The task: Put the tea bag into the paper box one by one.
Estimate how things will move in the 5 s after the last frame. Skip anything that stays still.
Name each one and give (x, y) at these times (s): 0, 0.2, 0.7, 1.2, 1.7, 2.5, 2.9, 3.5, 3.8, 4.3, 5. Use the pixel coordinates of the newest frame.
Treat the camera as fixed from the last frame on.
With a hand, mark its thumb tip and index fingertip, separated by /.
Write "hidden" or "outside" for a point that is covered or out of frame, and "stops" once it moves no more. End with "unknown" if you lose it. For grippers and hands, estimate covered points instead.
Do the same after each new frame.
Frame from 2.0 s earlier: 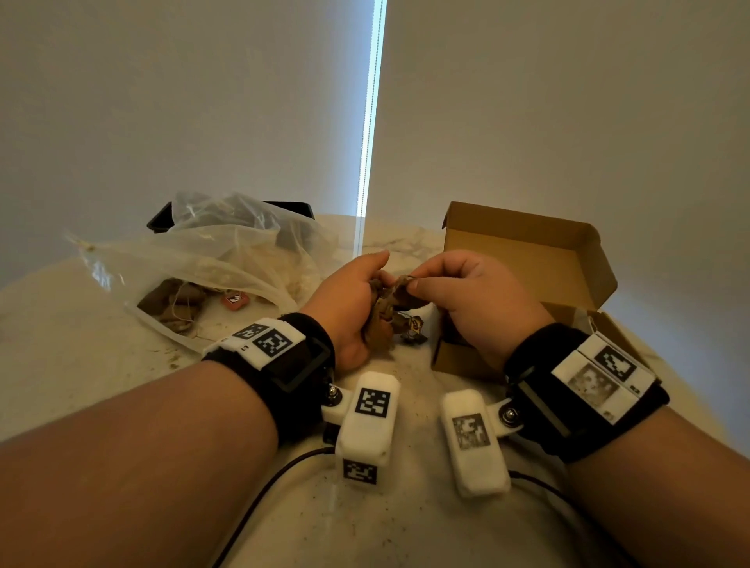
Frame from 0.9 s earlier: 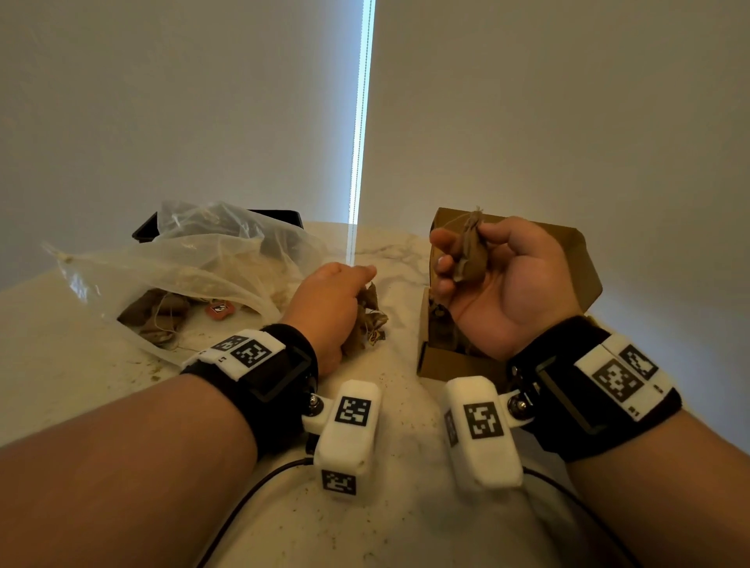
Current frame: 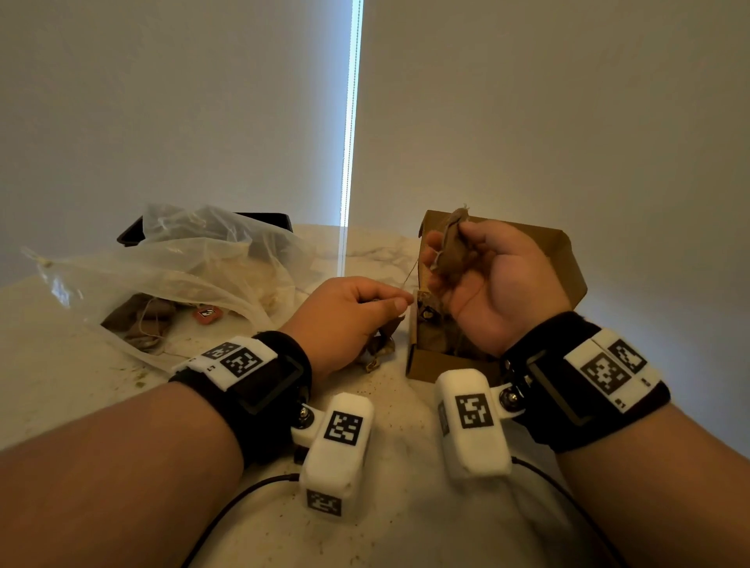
small bunch of brown tea bags: (377, 342) (382, 327) (382, 330) (393, 366) (390, 366) (375, 324) (368, 330) (369, 332) (366, 335) (364, 342) (379, 334)
brown tea bag: (451, 248) (431, 285) (406, 310) (459, 333) (451, 332) hidden hidden hidden hidden hidden hidden
brown tea bag: hidden hidden hidden hidden hidden hidden (410, 274) (412, 305) (430, 295) (455, 253) (418, 298)
left hand: (404, 295)/(418, 293) (398, 278)/(410, 272) (402, 268)/(405, 280) (439, 344)/(436, 303) (438, 347)/(432, 306) (350, 239)/(402, 262) (378, 260)/(379, 267) (380, 261)/(393, 272) (385, 262)/(393, 280) (386, 284)/(401, 289) (403, 277)/(404, 282)
right hand: (458, 228)/(439, 228) (428, 262)/(425, 271) (399, 287)/(403, 291) (463, 324)/(462, 314) (449, 326)/(452, 312) (387, 297)/(393, 283) (419, 278)/(415, 264) (396, 285)/(388, 292) (417, 267)/(398, 265) (463, 226)/(438, 218) (413, 270)/(411, 269)

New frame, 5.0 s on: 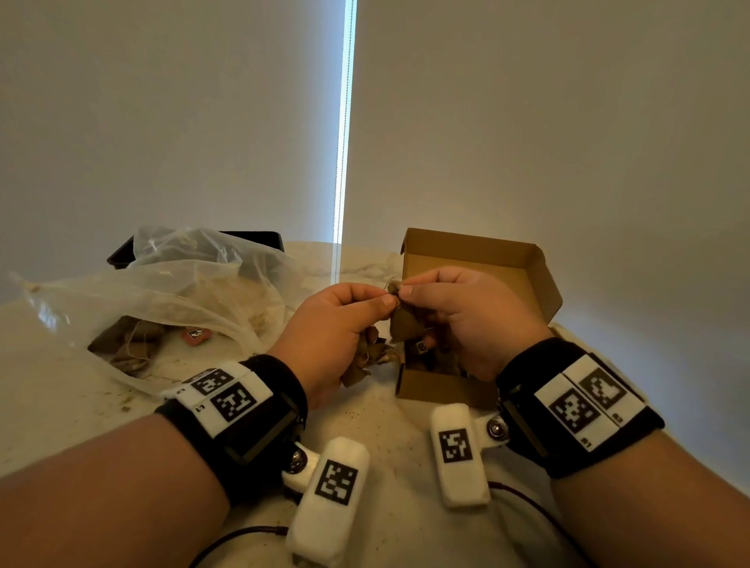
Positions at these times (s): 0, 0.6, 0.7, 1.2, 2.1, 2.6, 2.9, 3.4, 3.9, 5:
small bunch of brown tea bags: (367, 355) (371, 394) (371, 394) (366, 392) (351, 339) (342, 330) (341, 350) (337, 365) hidden (340, 380)
brown tea bag: (405, 319) (471, 318) (471, 332) (454, 345) hidden hidden hidden hidden hidden hidden
brown tea bag: hidden hidden hidden hidden hidden (365, 322) (384, 312) (406, 275) (417, 258) (472, 282)
left hand: (390, 298)/(392, 303) (421, 363)/(425, 332) (424, 362)/(425, 333) (410, 354)/(409, 327) (339, 262)/(371, 285) (333, 262)/(361, 280) (353, 279)/(367, 292) (366, 286)/(372, 282) (410, 328)/(413, 317) (398, 319)/(410, 327)
right hand: (400, 291)/(399, 290) (460, 306)/(464, 297) (462, 319)/(464, 310) (461, 340)/(457, 328) (407, 293)/(410, 297) (380, 325)/(379, 315) (398, 293)/(396, 296) (429, 257)/(417, 259) (445, 243)/(419, 241) (482, 257)/(476, 251)

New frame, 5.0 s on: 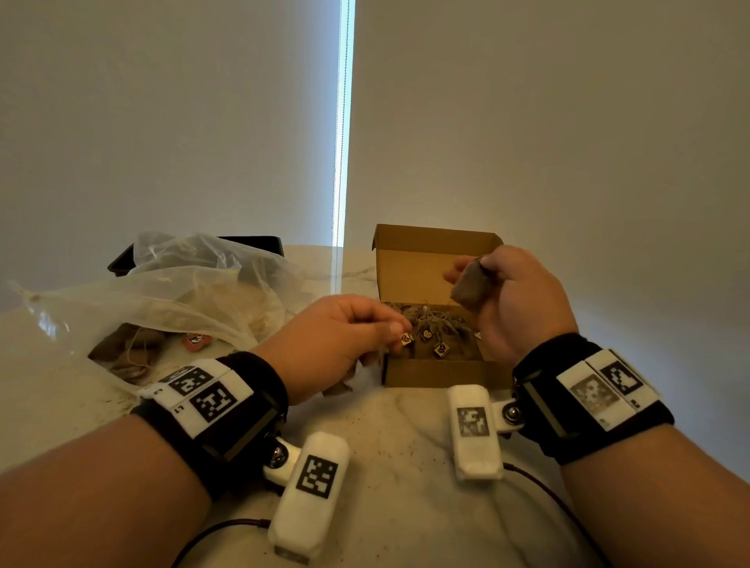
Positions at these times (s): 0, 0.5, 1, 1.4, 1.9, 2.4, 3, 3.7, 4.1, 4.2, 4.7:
small bunch of brown tea bags: (340, 385) (314, 359) hidden hidden hidden hidden hidden hidden (342, 341) (345, 339) hidden
brown tea bag: (471, 285) (456, 319) (440, 293) (426, 302) (401, 323) (474, 285) (425, 342) hidden hidden hidden hidden
left hand: (397, 323)/(409, 330) (345, 281)/(354, 281) (385, 324)/(395, 323) (398, 324)/(402, 328) (386, 290)/(392, 297) (400, 339)/(385, 304) (408, 353)/(392, 307) (407, 352)/(393, 303) (321, 248)/(370, 274) (317, 248)/(370, 273) (334, 257)/(357, 272)
right hand: (480, 259)/(475, 253) (439, 278)/(405, 288) (448, 271)/(428, 252) (433, 277)/(425, 266) (407, 295)/(399, 287) (481, 272)/(483, 255) (415, 340)/(417, 325) (403, 283)/(400, 335) (392, 294)/(399, 309) (372, 304)/(381, 318) (369, 335)/(375, 333)

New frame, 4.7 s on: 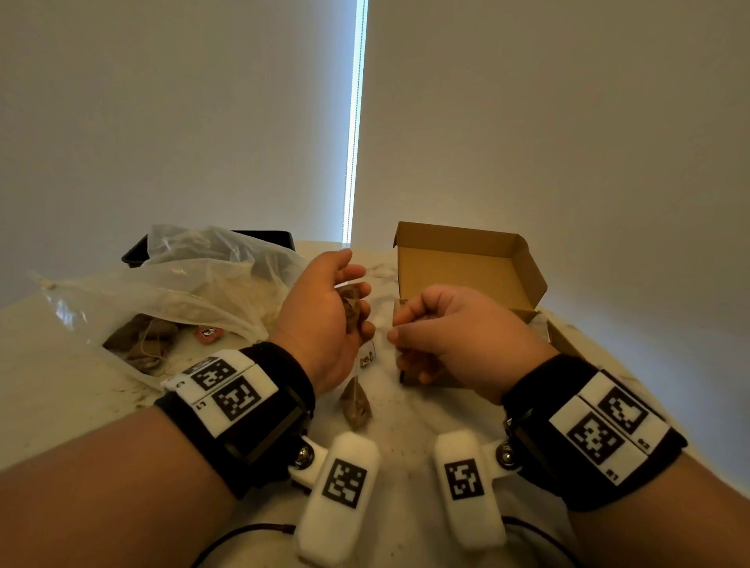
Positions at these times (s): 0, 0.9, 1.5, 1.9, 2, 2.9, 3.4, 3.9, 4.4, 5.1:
brown tea bag: (355, 404) (403, 328) (446, 296) (448, 295) (445, 296) (439, 324) (462, 297) (447, 340) hidden hidden
brown tea bag: (350, 308) hidden hidden hidden hidden hidden hidden hidden (367, 350) (401, 315)
left hand: (349, 252)/(372, 269) (354, 279)/(351, 280) (412, 319)/(424, 315) (409, 313)/(425, 316) (411, 321)/(426, 326) (416, 303)/(420, 315) (415, 328)/(407, 306) (418, 331)/(411, 309) (373, 277)/(396, 308) (399, 283)/(414, 266)
right hand: (383, 331)/(389, 330) (416, 294)/(393, 306) (448, 255)/(416, 250) (448, 254)/(417, 247) (445, 255)/(415, 249) (415, 286)/(416, 284) (454, 285)/(458, 270) (444, 338)/(447, 325) (439, 309)/(449, 311) (395, 318)/(392, 325)

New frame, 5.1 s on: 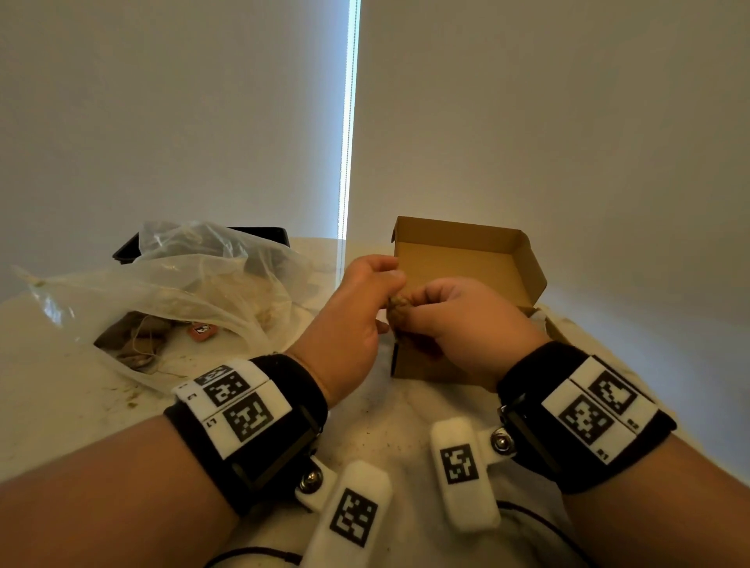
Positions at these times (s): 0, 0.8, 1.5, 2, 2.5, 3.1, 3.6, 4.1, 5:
brown tea bag: (396, 309) (445, 279) (435, 292) (428, 305) (462, 336) (459, 338) hidden hidden hidden
large bunch of brown tea bags: (136, 338) (136, 338) (136, 338) (136, 338) (136, 338) (136, 338) (136, 338) (136, 338) (229, 317)
left hand: (394, 276)/(410, 259) (383, 296)/(396, 302) (412, 301)/(423, 300) (403, 287)/(397, 278) (413, 341)/(423, 330) (411, 341)/(421, 331) (281, 283)/(275, 299) (223, 379)/(222, 334) (229, 355)/(218, 344)
right hand: (391, 312)/(388, 319) (451, 257)/(417, 243) (436, 272)/(428, 252) (429, 287)/(423, 275) (463, 347)/(462, 335) (455, 326)/(466, 324) (358, 303)/(356, 318) (232, 326)/(235, 321) (237, 309)/(268, 290)

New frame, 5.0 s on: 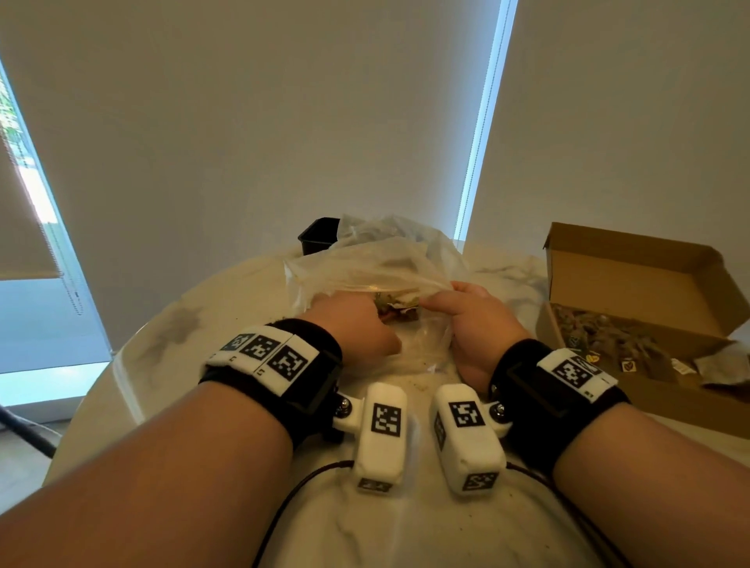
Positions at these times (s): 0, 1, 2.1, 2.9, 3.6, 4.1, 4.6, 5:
clear plastic bag: (375, 281) (386, 281) (387, 281) (363, 255) (370, 273) stops
large bunch of brown tea bags: (393, 306) (410, 317) (408, 317) (438, 268) (517, 234) (592, 239) (520, 294) (509, 306)
pale beige tea bag: hidden hidden hidden hidden hidden (651, 415) (625, 424) (665, 388)
left hand: (397, 340)/(383, 328) (405, 341)/(412, 313) (404, 328)/(408, 327) (460, 265)/(460, 272) (534, 187)/(571, 214) (618, 186)/(651, 207) (528, 250)/(555, 274) (520, 270)/(532, 287)
right hand: (413, 299)/(426, 285) (431, 282)/(427, 285) (429, 290)/(429, 289) (442, 288)/(433, 294) (533, 273)/(525, 266) (609, 344)/(579, 332) (602, 335)/(578, 350) (640, 295)/(621, 306)

